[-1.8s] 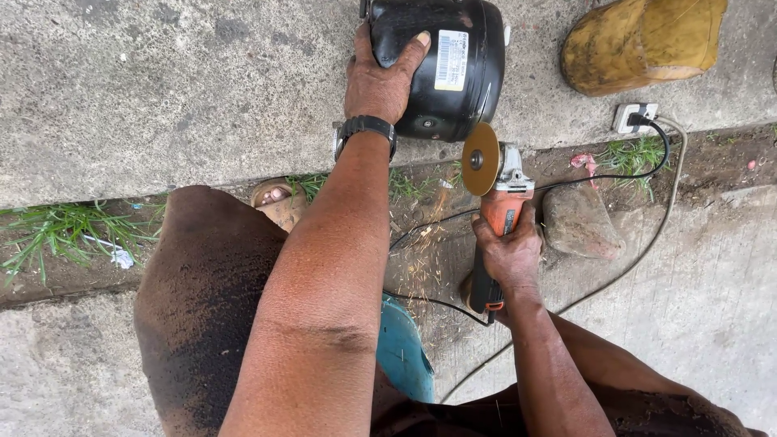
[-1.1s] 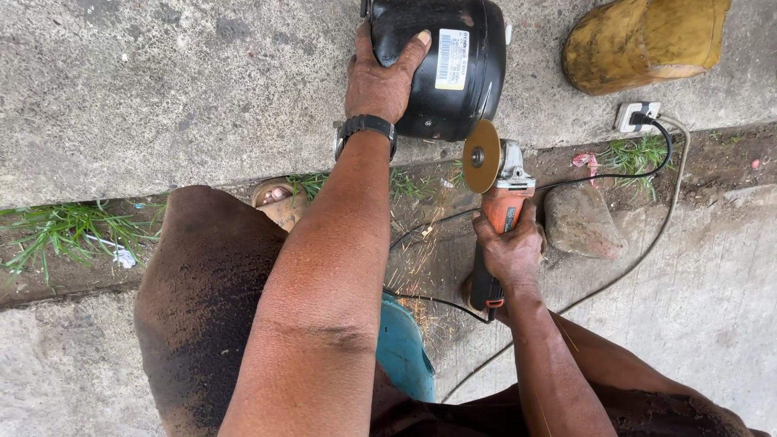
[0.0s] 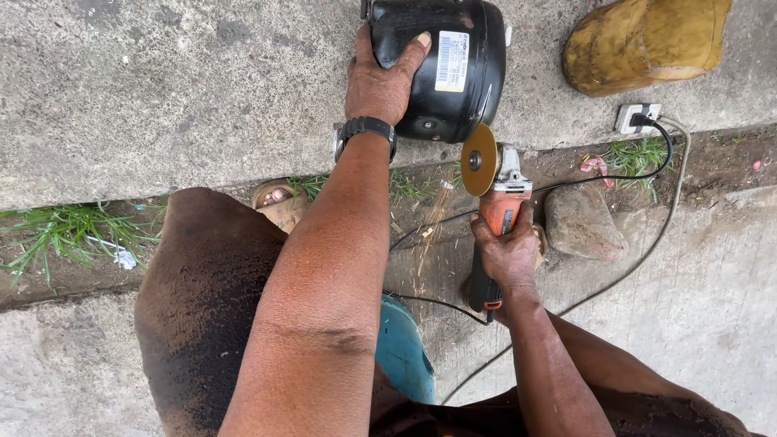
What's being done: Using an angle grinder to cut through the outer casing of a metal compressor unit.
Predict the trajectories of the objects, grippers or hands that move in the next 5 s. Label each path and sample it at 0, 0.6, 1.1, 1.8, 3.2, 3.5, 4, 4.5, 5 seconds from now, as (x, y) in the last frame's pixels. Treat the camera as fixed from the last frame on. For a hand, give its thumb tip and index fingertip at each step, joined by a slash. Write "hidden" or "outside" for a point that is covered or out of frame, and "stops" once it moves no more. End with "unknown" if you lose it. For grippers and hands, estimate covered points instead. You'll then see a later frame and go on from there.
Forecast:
orange angle grinder: (499, 215) (497, 216) (498, 216) (497, 214) (496, 217) (496, 217) (499, 216) (520, 197) (536, 183)
right hand: (478, 221)/(510, 208) (478, 224)/(504, 213) (477, 223)/(505, 211) (478, 221)/(504, 210) (476, 223)/(506, 211) (476, 223)/(504, 212) (478, 221)/(507, 210) (499, 205)/(526, 193) (512, 192)/(540, 185)

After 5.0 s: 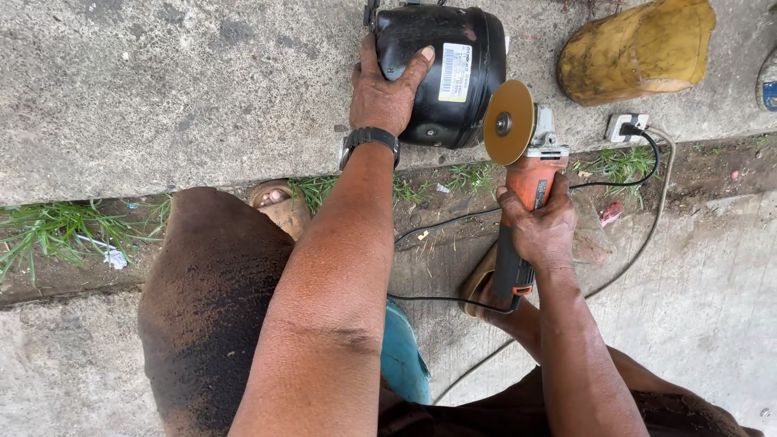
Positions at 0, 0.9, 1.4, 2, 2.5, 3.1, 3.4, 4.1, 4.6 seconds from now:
orange angle grinder: (528, 186) (603, 145) (588, 153) (578, 155) (581, 145) (586, 136) (584, 148) (585, 136) (586, 134)
left hand: (428, 56)/(366, 32) (424, 72)/(358, 71) (430, 67)/(362, 65) (430, 70)/(362, 65) (430, 72)/(364, 66) stops
right hand: (506, 194)/(532, 187) (578, 164)/(613, 141) (566, 172)/(594, 152) (558, 171)/(586, 148) (558, 164)/(586, 144) (561, 156)/(589, 136) (561, 167)/(590, 147) (562, 157)/(592, 133) (562, 154)/(595, 131)

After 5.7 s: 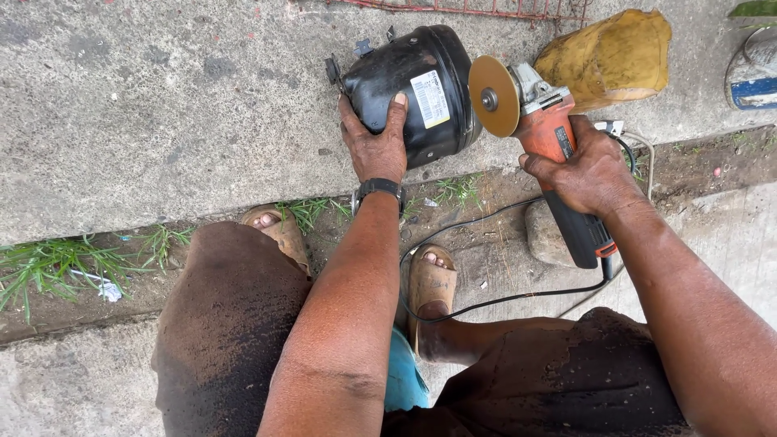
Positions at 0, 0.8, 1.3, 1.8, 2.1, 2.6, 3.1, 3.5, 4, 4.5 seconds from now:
left hand: (401, 99)/(339, 97) (404, 115)/(341, 110) stops

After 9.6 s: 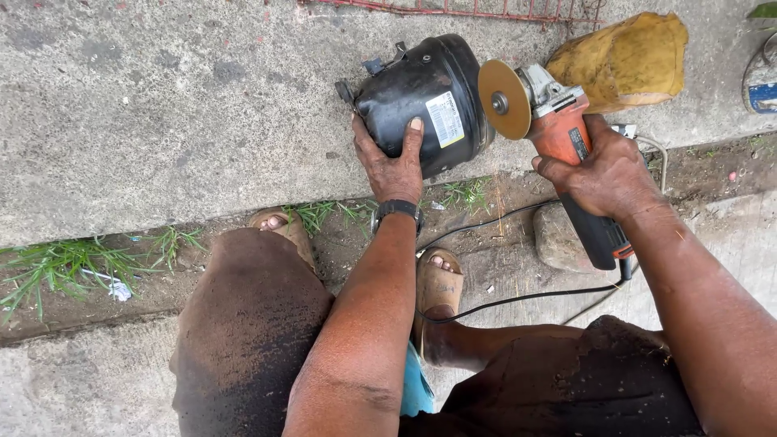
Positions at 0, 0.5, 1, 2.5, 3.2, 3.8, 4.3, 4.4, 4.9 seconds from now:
orange angle grinder: (563, 143) (562, 134) (560, 128) (574, 127) (570, 119) (567, 108) (564, 96) stops
left hand: (416, 123)/(352, 117) (417, 124)/(353, 117) (417, 125)/(354, 119) (418, 134)/(353, 136) stops
right hand: (545, 165)/(574, 139) (544, 157)/(572, 129) (542, 151)/(567, 121) (560, 156)/(588, 112) (556, 148)/(583, 107) (555, 139)/(576, 99) (552, 128)/(569, 89) (550, 125)/(571, 86) (548, 123)/(569, 82)

